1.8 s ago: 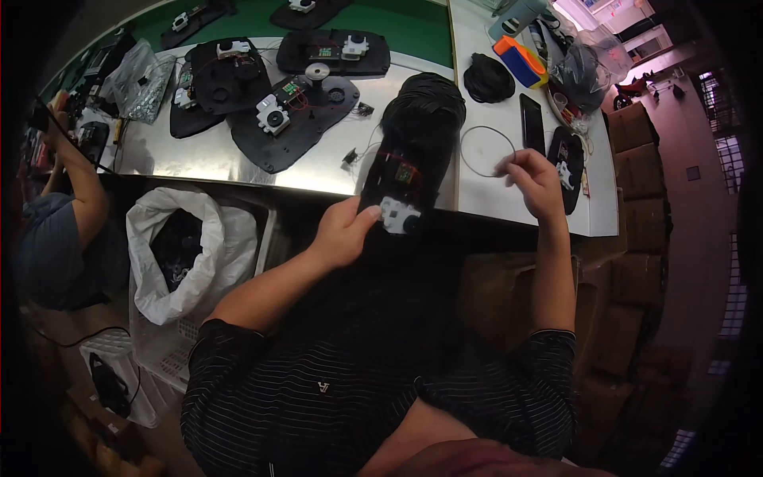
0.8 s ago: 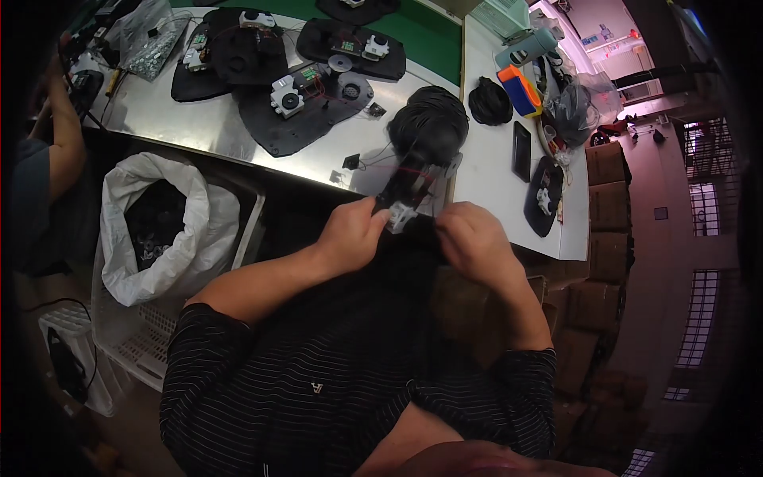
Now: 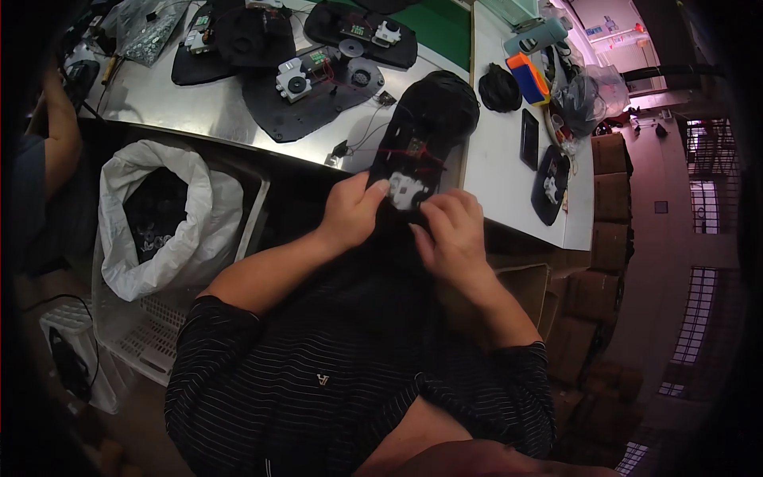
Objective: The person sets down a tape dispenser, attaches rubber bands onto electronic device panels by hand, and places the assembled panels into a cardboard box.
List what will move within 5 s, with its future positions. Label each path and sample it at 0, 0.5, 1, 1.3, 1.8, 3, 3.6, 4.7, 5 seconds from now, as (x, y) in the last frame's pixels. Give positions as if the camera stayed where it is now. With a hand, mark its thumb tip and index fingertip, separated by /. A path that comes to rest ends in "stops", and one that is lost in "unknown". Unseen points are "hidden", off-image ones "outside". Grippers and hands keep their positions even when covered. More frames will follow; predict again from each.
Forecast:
black device panel with white motor: (415, 155) (410, 157) (411, 158) (407, 156) (411, 165) (477, 205) (512, 321) (444, 320) hidden
left hand: (384, 182)/(388, 188) (382, 179)/(383, 188) (384, 187)/(376, 198) (377, 187)/(375, 193) (376, 185)/(388, 187) (475, 265)/(493, 237) (485, 256)/(493, 223) (448, 241)/(452, 216) (467, 207)/(470, 190)
right hand: (424, 227)/(428, 206) (406, 239)/(416, 214) (397, 244)/(408, 218) (402, 233)/(415, 210) (447, 220)/(462, 197) (488, 262)/(484, 258) (522, 342)/(519, 337) (433, 342)/(430, 342) (474, 314)/(474, 311)

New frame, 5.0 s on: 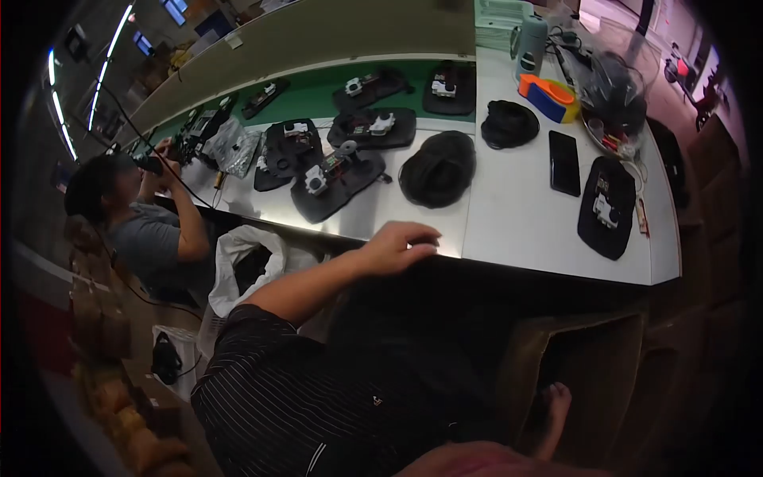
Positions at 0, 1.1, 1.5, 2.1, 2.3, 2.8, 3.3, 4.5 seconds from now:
black device panel with white motor: (448, 87) (438, 74) (404, 129) (399, 258) (396, 258) (392, 257) (381, 245) (370, 231)
left hand: (429, 250)/(437, 235) (431, 77)/(430, 76) (370, 151)/(383, 137) (355, 282)/(374, 269) (354, 280)/(371, 271) (365, 282)/(377, 275) (353, 281)/(365, 270) (348, 263)/(360, 251)
right hand: (550, 387)/(552, 384) (551, 323)/(555, 318) (487, 234)/(494, 221) (444, 254)/(443, 238) (456, 247)/(455, 241) (314, 203)/(323, 189) (460, 167)/(470, 164) (467, 160)/(469, 160)

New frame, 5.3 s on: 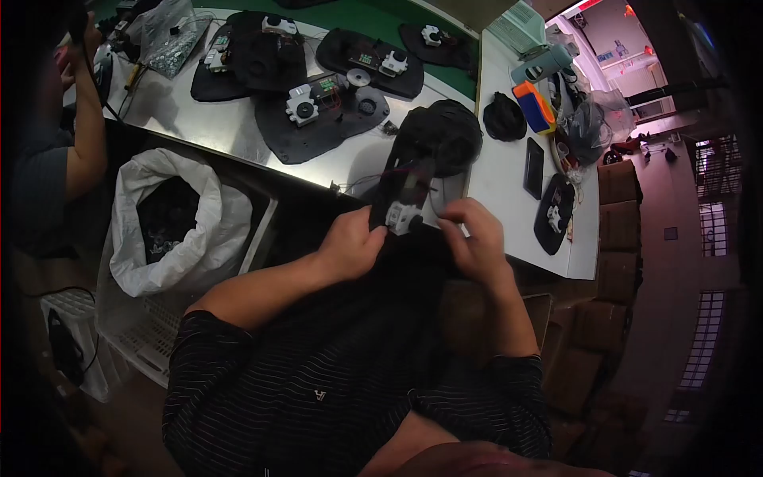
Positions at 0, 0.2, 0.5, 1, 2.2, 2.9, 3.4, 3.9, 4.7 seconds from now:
black device panel with white motor: (412, 188) (414, 190) (415, 193) (415, 192) (477, 232) (517, 290) (493, 363) hidden hidden
left hand: (383, 228)/(386, 221) (386, 230)/(386, 224) (387, 229)/(391, 225) (392, 230)/(401, 223) (430, 226)/(433, 206) (506, 292)/(531, 263) (469, 267)/(472, 241) (456, 249)/(473, 223) (415, 26)/(407, 27)
right hand: (445, 222)/(448, 219) (433, 227)/(437, 222) (423, 238)/(425, 231) (422, 251)/(426, 245) (493, 267)/(487, 257) (523, 325)/(521, 314) (494, 378)/(491, 376) (467, 397)/(457, 392) (490, 350)/(488, 350)

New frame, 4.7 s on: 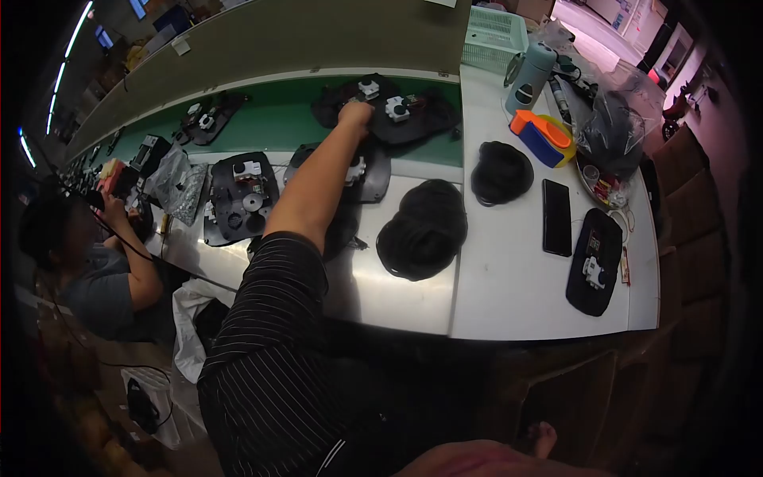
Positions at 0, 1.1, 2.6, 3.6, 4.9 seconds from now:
black device panel with white motor: (411, 117) (432, 327) (383, 324) hidden (371, 303)
thin black rubber band: hidden hidden hidden (412, 255) (374, 324)
left hand: (375, 107)/(372, 110) (358, 365)/(383, 350) (341, 370)/(356, 364) unknown
right hand: (543, 422)/(542, 422) (451, 362)/(450, 339) (372, 291)/(381, 270) (421, 256)/(428, 259) (389, 335)/(389, 330)

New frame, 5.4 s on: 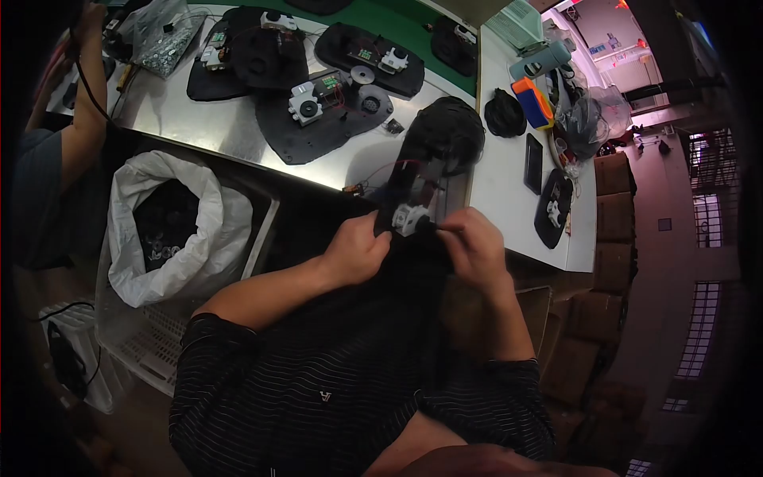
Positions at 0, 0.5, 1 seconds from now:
black device panel with white motor: (416, 191) (406, 186) (399, 181)
thin black rubber band: (439, 200) (427, 198) (420, 194)
right hand: (445, 232)/(447, 227) (427, 241)/(431, 234) (423, 239)/(428, 234)

